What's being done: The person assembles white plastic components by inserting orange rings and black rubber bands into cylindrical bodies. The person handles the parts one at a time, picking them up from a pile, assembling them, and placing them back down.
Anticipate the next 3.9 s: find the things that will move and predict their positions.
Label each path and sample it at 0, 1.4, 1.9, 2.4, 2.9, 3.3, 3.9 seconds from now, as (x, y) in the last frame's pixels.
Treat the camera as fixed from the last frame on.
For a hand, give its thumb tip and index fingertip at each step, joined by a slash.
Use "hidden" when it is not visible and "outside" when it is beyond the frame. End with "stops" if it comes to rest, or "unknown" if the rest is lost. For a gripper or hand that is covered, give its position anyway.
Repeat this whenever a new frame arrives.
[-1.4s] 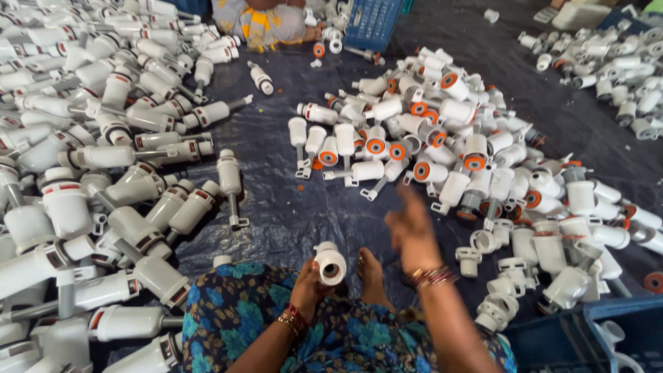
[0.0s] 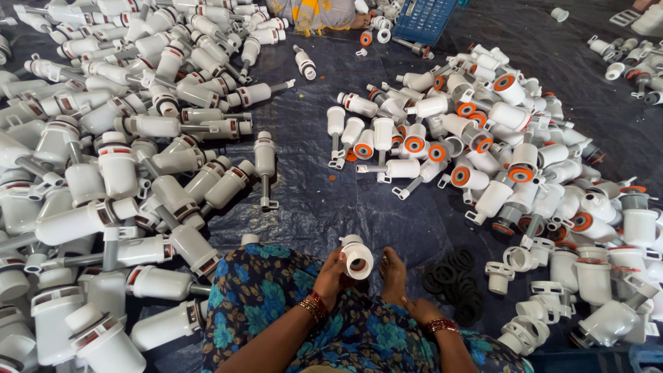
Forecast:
white valve assembly with slotted cap: (356, 257) (351, 263) (361, 260) (355, 263) (367, 259) (369, 259) (369, 250)
left hand: (344, 254)/(351, 247) (336, 260)/(342, 247) (340, 261)/(347, 240) (342, 262)/(346, 248) (359, 254)/(360, 244) (361, 252)/(369, 248) (362, 249)/(371, 246)
right hand: (398, 295)/(410, 311) (386, 257)/(383, 261) (383, 294)/(385, 271) (417, 355)/(416, 352) (428, 272)/(418, 267) (473, 166)/(521, 95) (396, 258)/(390, 251)

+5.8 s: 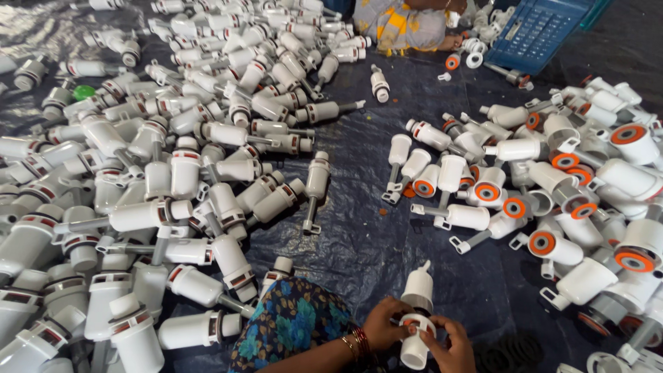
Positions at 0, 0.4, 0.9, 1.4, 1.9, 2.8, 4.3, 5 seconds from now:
white valve assembly with slotted cap: (416, 314) (415, 320) (415, 315) (414, 315) (417, 311) (414, 302) (415, 313) (406, 283)
left hand: (415, 330)/(411, 311) (410, 342)/(412, 323) (410, 340)/(412, 327) (413, 340)/(413, 323) (417, 355)/(412, 309) (415, 332)/(399, 298) (419, 361)/(416, 320) (389, 288)/(392, 283)
right hand: (423, 330)/(432, 320) (415, 340)/(423, 324) (409, 337)/(421, 321) (412, 334)/(422, 316) (427, 321)/(434, 310) (423, 316)/(431, 305) (424, 327)/(427, 316) (416, 332)/(416, 325)

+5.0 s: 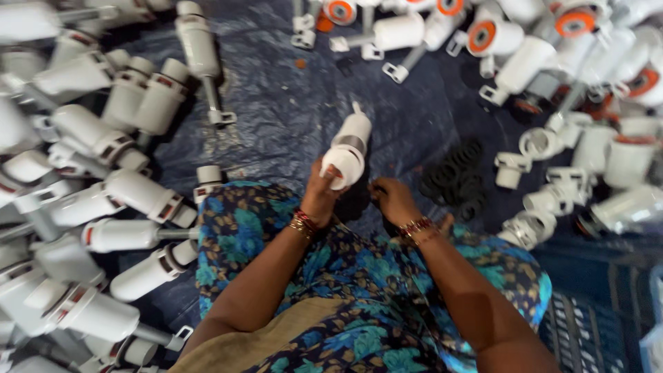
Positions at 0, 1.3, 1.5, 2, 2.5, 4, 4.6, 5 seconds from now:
white valve assembly with slotted cap: (348, 150) (352, 167) (353, 175) (366, 180) (355, 180) (364, 175) (371, 181) (375, 194)
left hand: (329, 164)/(334, 154) (289, 153)/(335, 153) (294, 153)/(338, 156) (319, 157)/(354, 160) (308, 151)/(346, 154) (359, 168)/(358, 146) (378, 176)/(368, 152) (382, 194)/(379, 167)
right hand: (373, 190)/(372, 184) (393, 196)/(387, 144) (383, 199)/(377, 157) (376, 207)/(375, 164) (362, 210)/(366, 164) (365, 208)/(384, 160) (369, 214)/(387, 162) (375, 233)/(375, 181)

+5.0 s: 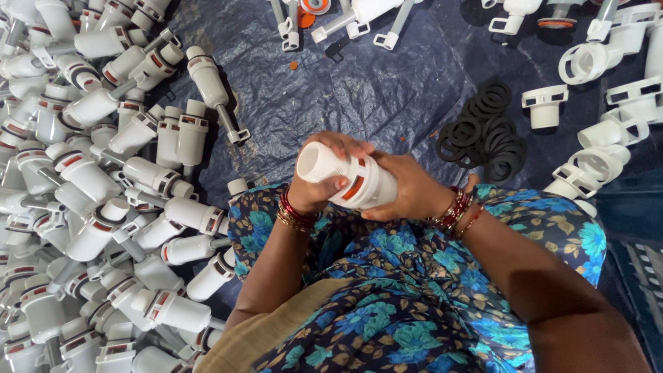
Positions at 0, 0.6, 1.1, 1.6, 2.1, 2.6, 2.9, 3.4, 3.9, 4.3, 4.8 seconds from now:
white valve assembly with slotted cap: (350, 177) (347, 167) (343, 160) (359, 160) (361, 183) (359, 162) (356, 173) (351, 161) (353, 176) (353, 165) (349, 179)
left hand: (348, 176)/(340, 151) (344, 162)/(329, 138) (342, 174)/(334, 143) (366, 165)/(355, 145) (363, 185)/(357, 153) (369, 164)/(355, 143) (362, 175)/(352, 150) (359, 152)/(341, 133) (366, 197)/(356, 174) (364, 176)/(345, 144) (360, 190)/(343, 167)
right hand: (365, 216)/(356, 164) (361, 206)/(357, 150) (359, 210)/(353, 152) (366, 196)/(368, 141) (372, 212)/(354, 158) (357, 194)/(361, 132) (360, 209)/(353, 152) (349, 195)/(358, 137) (354, 207)/(349, 156) (354, 196)/(352, 147) (349, 194)/(353, 157)

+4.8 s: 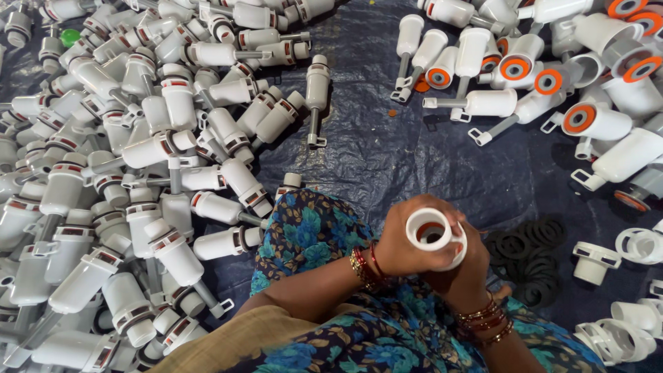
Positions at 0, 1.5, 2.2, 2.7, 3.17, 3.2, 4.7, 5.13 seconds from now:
white valve assembly with slotted cap: (436, 238) (439, 223) (444, 225) (446, 222) (450, 219) (450, 219) (455, 215) (404, 192)
black rubber ring: hidden hidden (453, 218) (449, 218) hidden hidden (441, 218) (398, 186)
left hand: (455, 254)/(451, 227) (455, 237)/(449, 207) (440, 226)/(450, 210) (437, 218)/(450, 193) (439, 216)/(452, 193) (439, 216)/(451, 193) (453, 236)/(457, 198) (409, 216)/(408, 180)
right hand: (416, 249)/(440, 222) (551, 241)/(559, 241) (466, 222)/(461, 209) (457, 224)/(457, 200) (458, 224)/(467, 195) (459, 223)/(467, 196) (460, 236)/(470, 196) (480, 228)/(498, 196)

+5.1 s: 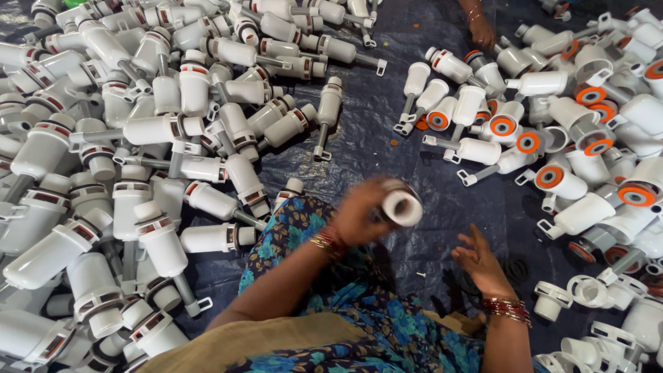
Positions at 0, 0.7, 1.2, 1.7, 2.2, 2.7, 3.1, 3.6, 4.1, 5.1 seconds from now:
white valve body with orange ring: (478, 151) (478, 151) (464, 160) (446, 236) (448, 251) (420, 229) (421, 222) (432, 219) stops
white slotted cap: (550, 300) (550, 300) (550, 300) (550, 300) (550, 300) (554, 295) (562, 260) (427, 253) (423, 251) (414, 260)
left hand: (400, 228)/(405, 195) (424, 170)/(429, 139) (434, 192)/(432, 190) (405, 244)/(413, 226) (424, 252)/(429, 234) (415, 245)/(424, 229) (409, 235)/(411, 223) (424, 242)/(427, 231) (422, 237)/(427, 231) (415, 248)/(421, 237)
right hand: (455, 251)/(472, 225) (430, 262)/(447, 236) (445, 257)/(457, 238) (478, 260)/(520, 223) (431, 260)/(454, 226) (547, 295)/(561, 280) (575, 266)/(580, 261) (442, 251)/(443, 244) (438, 249)/(441, 242) (424, 252)/(431, 244)

